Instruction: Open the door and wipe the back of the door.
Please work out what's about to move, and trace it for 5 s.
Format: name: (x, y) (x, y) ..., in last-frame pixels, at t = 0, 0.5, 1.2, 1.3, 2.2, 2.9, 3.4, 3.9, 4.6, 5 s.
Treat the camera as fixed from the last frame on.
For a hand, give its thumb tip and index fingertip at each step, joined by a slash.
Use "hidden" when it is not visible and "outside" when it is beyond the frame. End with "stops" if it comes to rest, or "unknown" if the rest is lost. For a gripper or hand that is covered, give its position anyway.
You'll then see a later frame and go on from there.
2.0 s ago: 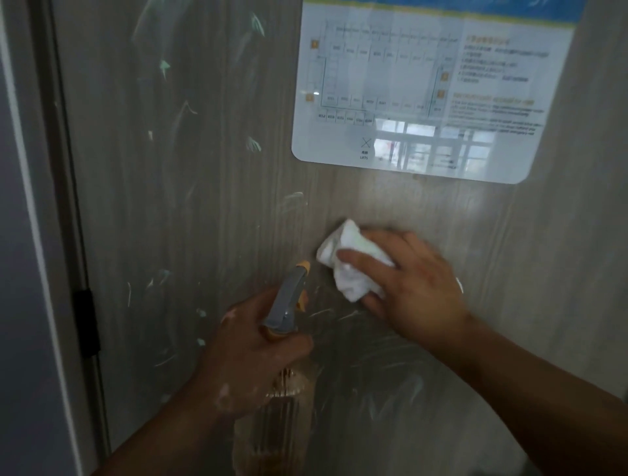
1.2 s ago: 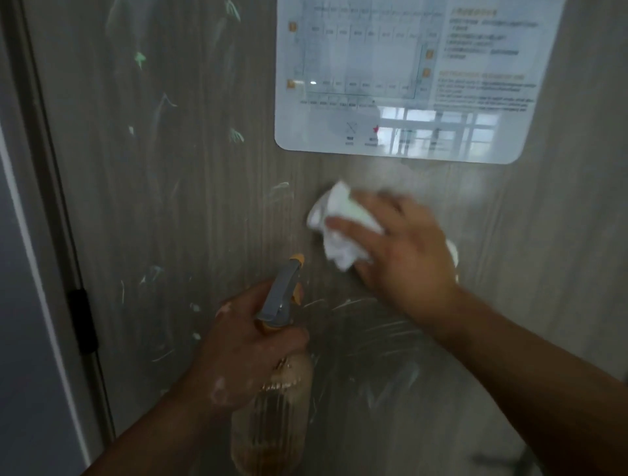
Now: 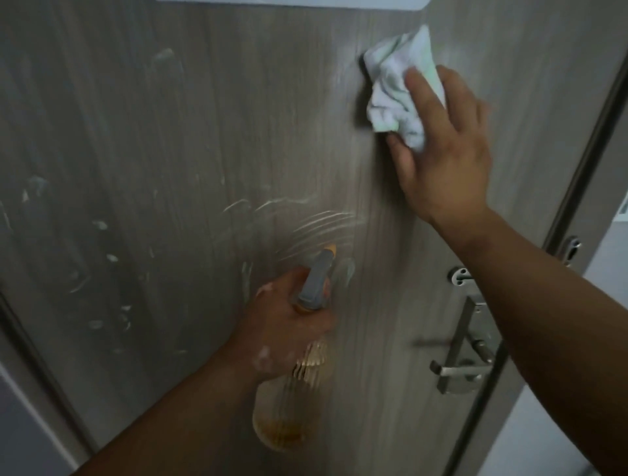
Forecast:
clear orange spray bottle with grey trigger head: (297, 361) (283, 364) (269, 358) (270, 359) (231, 370) (222, 353) (195, 389) (194, 370) (159, 391) (144, 409)
white cleaning cloth with green stains: (402, 88) (338, 259) (341, 109) (341, 110) (305, 204) (303, 123) (266, 322) (273, 129) (254, 315) (237, 264)
left hand: (333, 317)/(329, 296) (308, 322)/(310, 310) (301, 317)/(299, 292) (301, 319)/(299, 296) (258, 331)/(257, 304) (249, 313)/(250, 284) (227, 339)/(225, 332) (230, 327)/(227, 302) (188, 348)/(189, 316) (175, 367)/(177, 332)
right hand: (391, 125)/(416, 73) (337, 285)/(340, 253) (345, 142)/(350, 93) (344, 144)/(351, 96) (308, 229)/(312, 195) (308, 155)/(313, 110) (270, 341)/(259, 317) (280, 156)/(281, 113) (257, 337)/(251, 309) (247, 283)/(236, 258)

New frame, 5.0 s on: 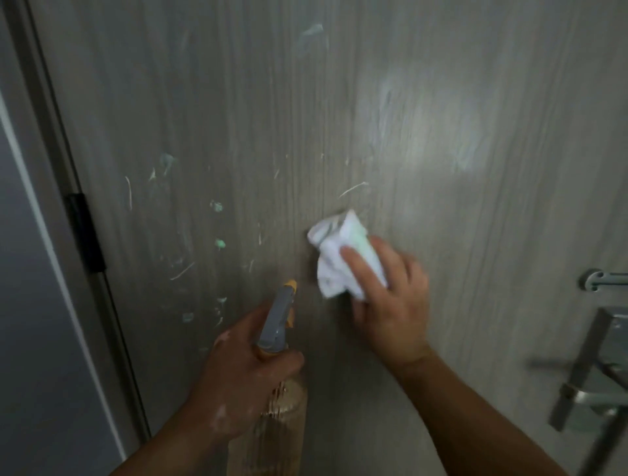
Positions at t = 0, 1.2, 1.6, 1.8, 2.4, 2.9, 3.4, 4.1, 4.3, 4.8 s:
clear orange spray bottle with grey trigger head: (271, 404) (237, 342) (240, 306) (245, 282) (267, 225) (237, 215) (169, 182) outside outside outside
white cleaning cloth with green stains: (345, 255) (317, 314) (370, 46) (367, 21) (319, 23) (304, 84) (293, 172) outside outside outside
left hand: (300, 359)/(299, 320) (285, 297)/(285, 262) (282, 260)/(283, 233) (283, 236)/(286, 209) (305, 176)/(294, 145) (269, 178)/(263, 132) (224, 132)/(213, 82) outside outside outside
right hand: (351, 278)/(350, 247) (318, 333)/(305, 300) (374, 80)/(384, 29) (368, 54)/(376, 4) (344, 56)/outside (326, 114)/(304, 61) (312, 203)/(287, 158) outside outside outside

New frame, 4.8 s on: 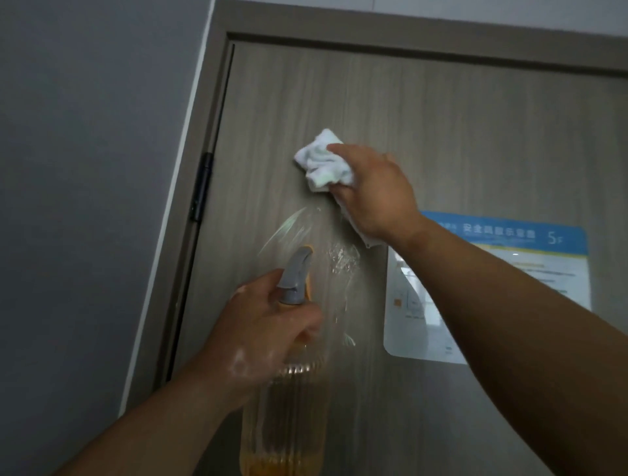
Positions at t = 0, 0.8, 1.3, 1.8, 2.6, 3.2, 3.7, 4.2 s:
clear orange spray bottle with grey trigger head: (289, 371) (266, 364) (244, 377) (223, 410) (216, 447) outside outside outside
white cleaning cloth with green stains: (329, 167) (331, 161) (286, 232) (277, 200) (278, 300) (338, 426) (357, 461) (363, 475)
left hand: (320, 318)/(310, 313) (295, 310)/(292, 302) (269, 322)/(263, 320) (254, 355)/(245, 348) (252, 380)/(250, 349) outside/(307, 391) outside/(323, 436) outside/(328, 446)
right hand: (331, 181)/(330, 147) (334, 177)/(333, 144) (307, 251)/(286, 220) (292, 225)/(275, 189) (295, 318)/(275, 286) (352, 407)/(347, 369) (398, 399)/(351, 392) (380, 416)/(345, 385)

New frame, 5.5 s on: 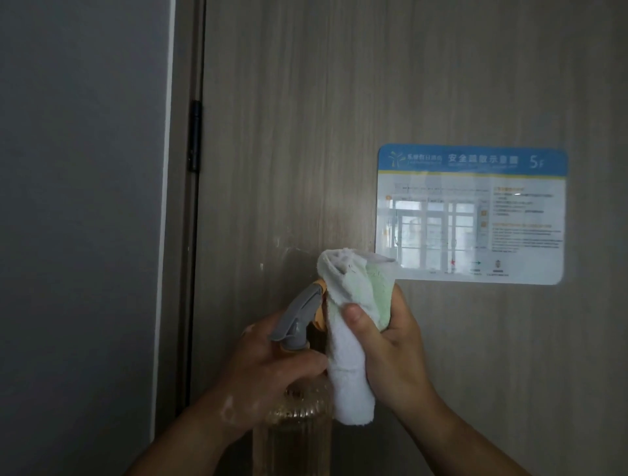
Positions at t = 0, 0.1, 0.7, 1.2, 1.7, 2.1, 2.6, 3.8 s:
clear orange spray bottle with grey trigger head: (293, 402) (288, 395) (275, 291) (269, 293) (261, 315) (246, 347) (244, 379) (248, 421)
white cleaning cloth with green stains: (353, 324) (356, 312) (319, 109) (310, 123) (297, 193) (293, 111) (282, 168) (297, 218)
left hand: (328, 363)/(329, 338) (327, 352)/(330, 317) (301, 247)/(301, 222) (296, 256)/(293, 225) (290, 279)/(284, 246) (269, 312)/(268, 283) (271, 334)/(263, 323) (278, 377)/(275, 346)
right hand: (345, 305)/(353, 277) (346, 289)/(357, 262) (305, 143)/(316, 95) (310, 141)/(312, 101) (314, 212)/(294, 178) (292, 128)/(293, 91) (290, 182)/(283, 147) (311, 238)/(296, 202)

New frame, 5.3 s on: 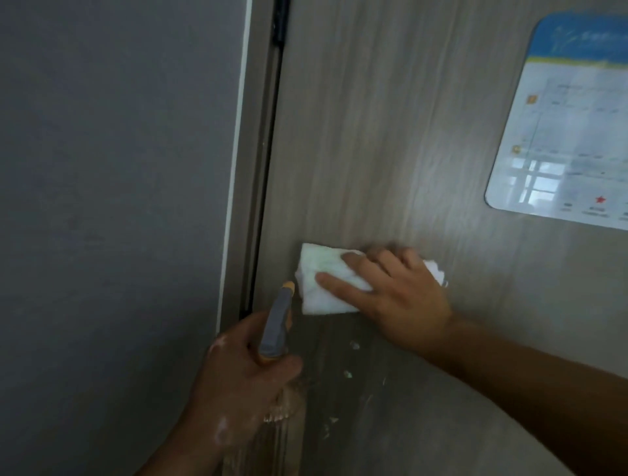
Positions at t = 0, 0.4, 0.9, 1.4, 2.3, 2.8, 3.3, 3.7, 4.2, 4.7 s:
clear orange spray bottle with grey trigger head: (268, 410) (268, 423) (285, 441) (366, 444) (370, 471) outside outside outside outside outside
white cleaning cloth with green stains: (339, 280) (322, 160) (388, 196) (420, 196) (477, 235) (441, 323) (474, 246) (463, 260) (376, 464) (391, 366)
left hand: (300, 360)/(302, 331) (300, 377)/(303, 336) (322, 391)/(324, 353) (402, 403)/(394, 370) (406, 435)/(403, 398) outside/(394, 434) outside/(386, 474) outside outside outside
right hand: (353, 295)/(327, 263) (343, 182)/(323, 141) (415, 219)/(396, 175) (438, 217)/(430, 177) (490, 251)/(491, 213) (465, 339)/(447, 307) (481, 261)/(491, 226) (472, 272)/(484, 234) outside/(373, 453) (402, 386)/(402, 358)

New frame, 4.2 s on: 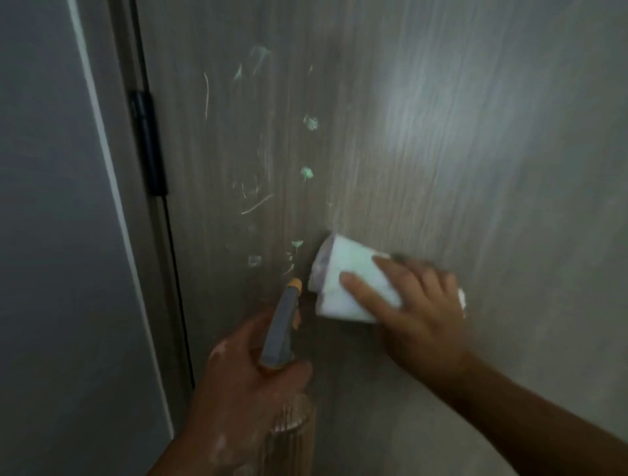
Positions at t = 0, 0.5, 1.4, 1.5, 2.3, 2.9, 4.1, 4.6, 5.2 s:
clear orange spray bottle with grey trigger head: (278, 412) (278, 410) (243, 392) (232, 395) (201, 350) (178, 380) (133, 406) (136, 361) (81, 259)
white cleaning cloth with green stains: (355, 281) (364, 137) (311, 266) (301, 295) (287, 277) (289, 279) (234, 103) (239, 238) (241, 206)
left hand: (311, 364)/(308, 326) (315, 357)/(309, 323) (273, 347)/(273, 323) (265, 348)/(271, 321) (248, 298)/(248, 269) (224, 327)/(224, 305) (191, 343)/(176, 303) (192, 305)/(183, 264) (152, 201)/(141, 149)
right hand: (367, 301)/(351, 271) (381, 171)/(378, 111) (325, 290)/(309, 250) (315, 317)/(293, 281) (298, 298)/(280, 260) (307, 290)/(286, 255) (262, 139)/(235, 73) (252, 249)/(230, 216) (257, 229)/(225, 181)

